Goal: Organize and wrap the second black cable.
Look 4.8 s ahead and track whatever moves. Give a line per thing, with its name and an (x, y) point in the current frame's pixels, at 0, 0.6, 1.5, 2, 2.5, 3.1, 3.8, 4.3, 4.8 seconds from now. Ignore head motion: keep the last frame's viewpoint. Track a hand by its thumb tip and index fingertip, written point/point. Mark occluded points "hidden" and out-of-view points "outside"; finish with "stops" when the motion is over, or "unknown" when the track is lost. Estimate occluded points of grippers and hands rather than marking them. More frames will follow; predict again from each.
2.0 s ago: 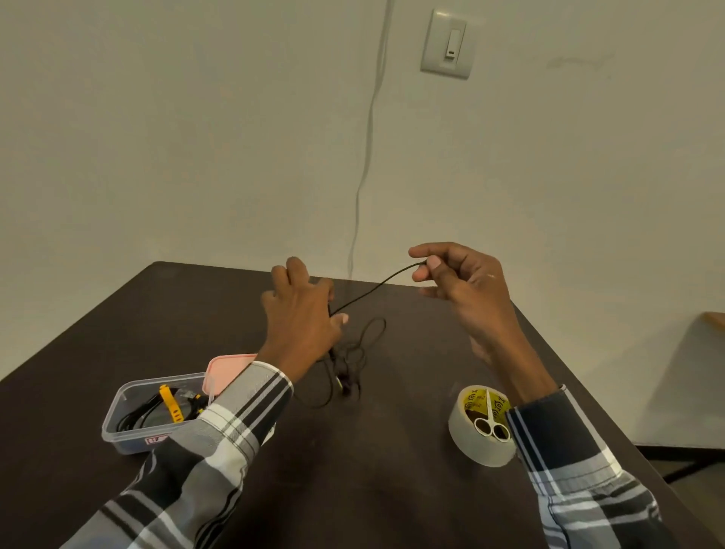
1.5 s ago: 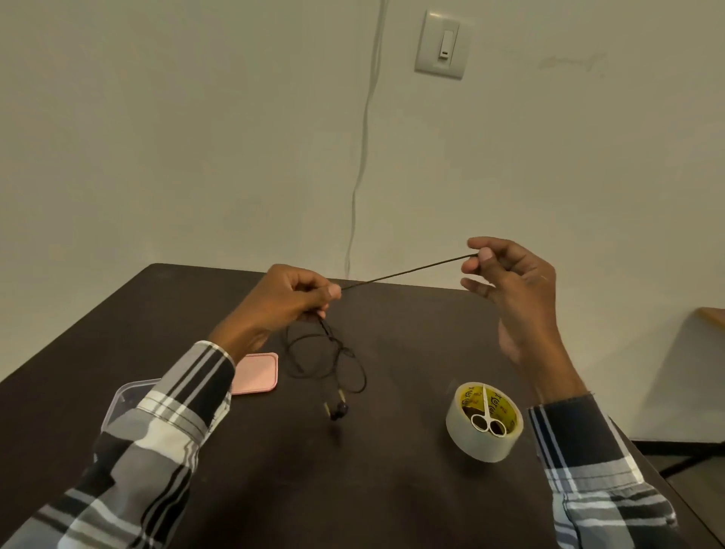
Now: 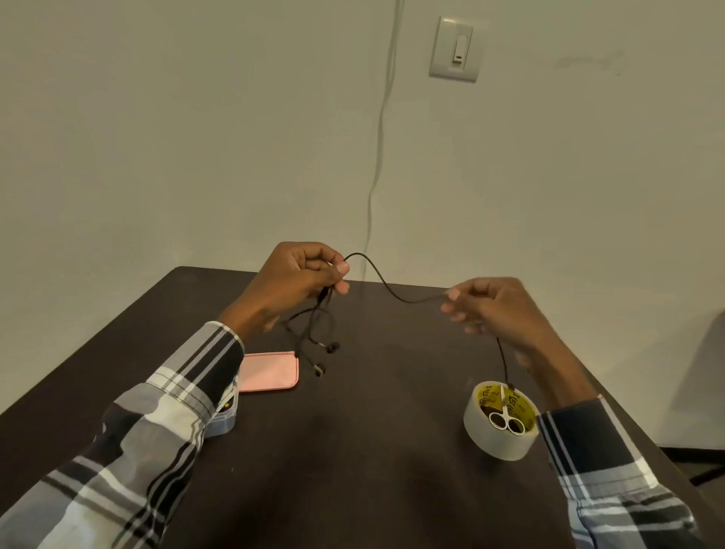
black wired earphones: (346, 283) (351, 313) (337, 275) (341, 334) (348, 287) (346, 323) (366, 329) (373, 331) (369, 336)
left hand: (345, 266)/(346, 269) (372, 288)/(374, 280) (341, 282)/(335, 299) (345, 267)/(356, 271) (350, 290)/(356, 298) (341, 308)/(343, 304) (352, 305)/(361, 284) (358, 296)/(365, 277) (363, 304)/(361, 286)
right hand: (452, 292)/(445, 295) (384, 253)/(383, 263) (379, 165)/(390, 205) (406, 257)/(406, 264) (398, 239)/(397, 251) (440, 241)/(438, 252) (370, 302)/(361, 277) (367, 302)/(365, 287) (366, 320)/(366, 294)

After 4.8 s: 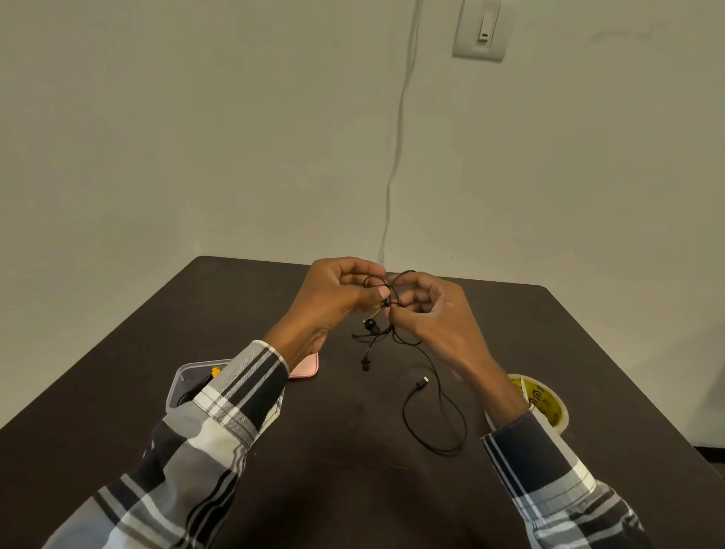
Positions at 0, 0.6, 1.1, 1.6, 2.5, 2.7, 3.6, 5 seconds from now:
black wired earphones: (391, 326) (395, 326) (394, 328) (396, 327) (393, 331) (398, 327) (411, 333) (405, 340)
left hand: (385, 294)/(383, 275) (380, 295)/(376, 296) (384, 301)/(383, 299) (383, 297)/(384, 294) (384, 282)/(379, 270) (386, 286)/(378, 272) (371, 313)/(382, 292) (403, 333)/(410, 313)
right hand: (387, 310)/(388, 283) (393, 303)/(397, 296) (391, 308)/(399, 297) (404, 301)/(404, 293) (389, 319)/(399, 305) (403, 307)/(405, 298) (427, 294)/(405, 306) (418, 319)/(405, 315)

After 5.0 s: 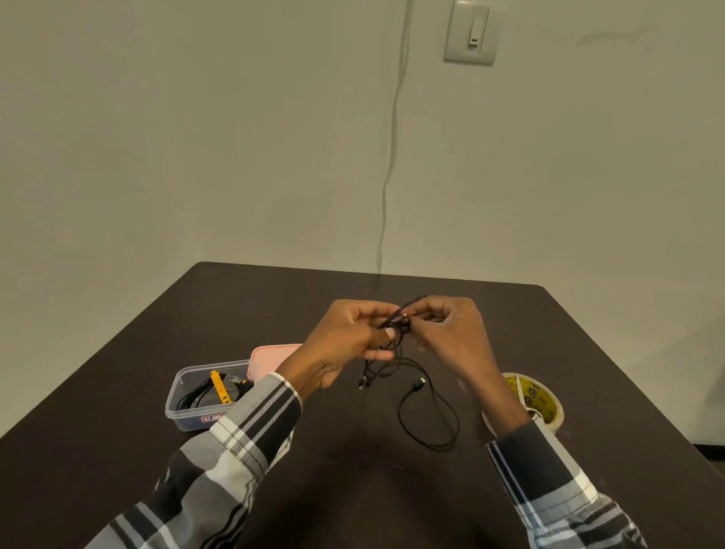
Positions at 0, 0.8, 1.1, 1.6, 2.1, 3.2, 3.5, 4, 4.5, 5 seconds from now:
black wired earphones: (399, 340) (382, 343) (392, 354) (393, 355) (394, 352) (385, 343) (390, 335) (389, 342) (383, 355) (396, 332)
left hand: (397, 333)/(403, 313) (392, 320)/(395, 304) (383, 315)/(384, 305) (378, 301)/(388, 301) (387, 304)/(392, 321) (391, 326)/(391, 322) (369, 290)/(386, 307) (355, 284)/(373, 292) (350, 281)/(371, 292) (329, 304)/(336, 303)
right hand: (411, 319)/(398, 315) (399, 311)/(401, 287) (404, 308)/(403, 306) (413, 304)/(410, 300) (398, 314)/(397, 284) (399, 319)/(400, 311) (433, 293)/(410, 305) (382, 379)/(399, 296) (395, 333)/(394, 336) (443, 285)/(434, 292)

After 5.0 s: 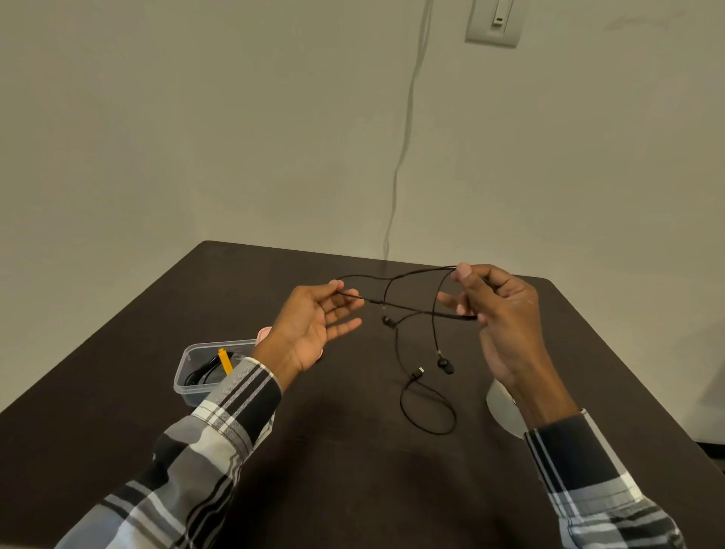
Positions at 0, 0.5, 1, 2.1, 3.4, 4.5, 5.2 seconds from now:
black wired earphones: (408, 317) (413, 327) (419, 360) (430, 336) (424, 356) (422, 352) (425, 345)
left hand: (340, 286)/(347, 285) (349, 280)/(361, 273) (382, 298)/(386, 314) (404, 322)/(403, 311) (382, 353)/(376, 330) (396, 290)/(394, 294) (388, 295)/(403, 278)
right hand: (460, 271)/(449, 278) (469, 263)/(456, 271) (452, 276)/(464, 298) (451, 272)/(455, 292) (446, 274)/(436, 271) (430, 287)/(425, 281) (432, 291)/(431, 285)

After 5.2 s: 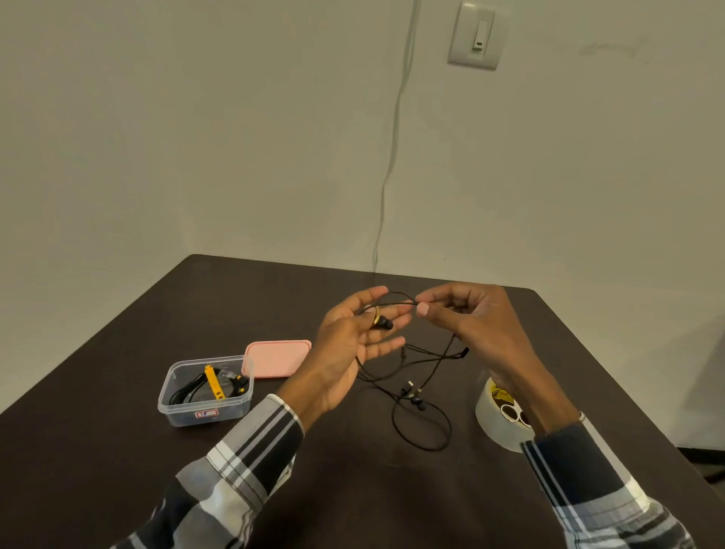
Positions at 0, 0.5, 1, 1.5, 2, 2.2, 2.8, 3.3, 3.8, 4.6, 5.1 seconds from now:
black wired earphones: (413, 360) (416, 361) (408, 365) (393, 355) (401, 331) (401, 333) (420, 367) (435, 368) (420, 363) (424, 325) (405, 319)
left hand: (377, 311)/(391, 293) (371, 307)/(395, 315) (346, 281)/(377, 298) (313, 271)/(342, 282) (289, 299)/(300, 302) (293, 299)/(308, 291) (370, 336)/(370, 313) (412, 330)/(432, 341) (392, 298)/(409, 318) (320, 314)/(338, 325) (298, 343)/(313, 349)
right hand: (420, 307)/(418, 301) (428, 301)/(417, 296) (427, 340)/(407, 305) (422, 316)/(423, 307) (474, 281)/(476, 284) (460, 293)/(459, 273) (422, 291)/(413, 283) (426, 284)/(408, 279) (421, 324)/(416, 318) (443, 288)/(438, 285) (492, 237)/(491, 229)

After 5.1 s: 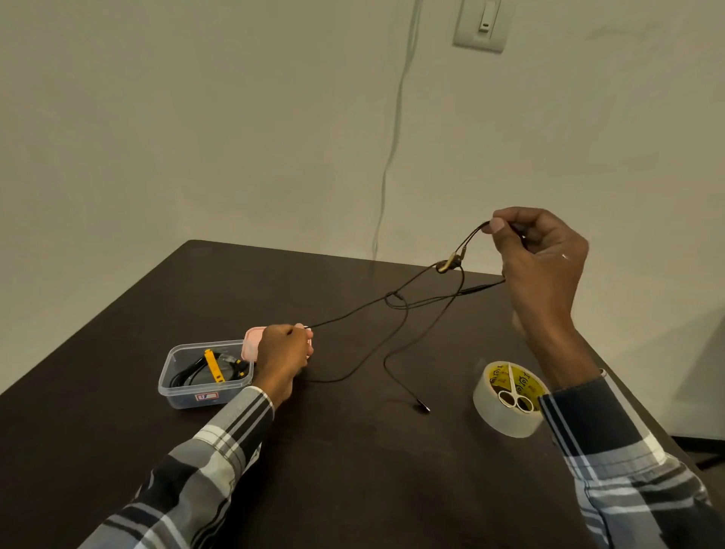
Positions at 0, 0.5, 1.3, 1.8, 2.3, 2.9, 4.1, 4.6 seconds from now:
black wired earphones: (406, 306) (428, 332) (403, 340) (382, 338) (351, 340) (360, 325) (407, 335) (403, 277)
left hand: (298, 328)/(313, 335) (420, 302)/(422, 304) (357, 298)/(368, 300) (333, 286)/(335, 280) (331, 249)/(358, 245) (344, 223)/(378, 221) (391, 239)/(400, 257) (337, 205)/(346, 223)
right hand: (495, 223)/(495, 215) (438, 241)/(440, 235) (465, 243)/(469, 237) (477, 261)/(484, 243) (408, 336)/(411, 329) (363, 313)/(372, 289) (422, 237)/(421, 232) (475, 196)/(486, 216)

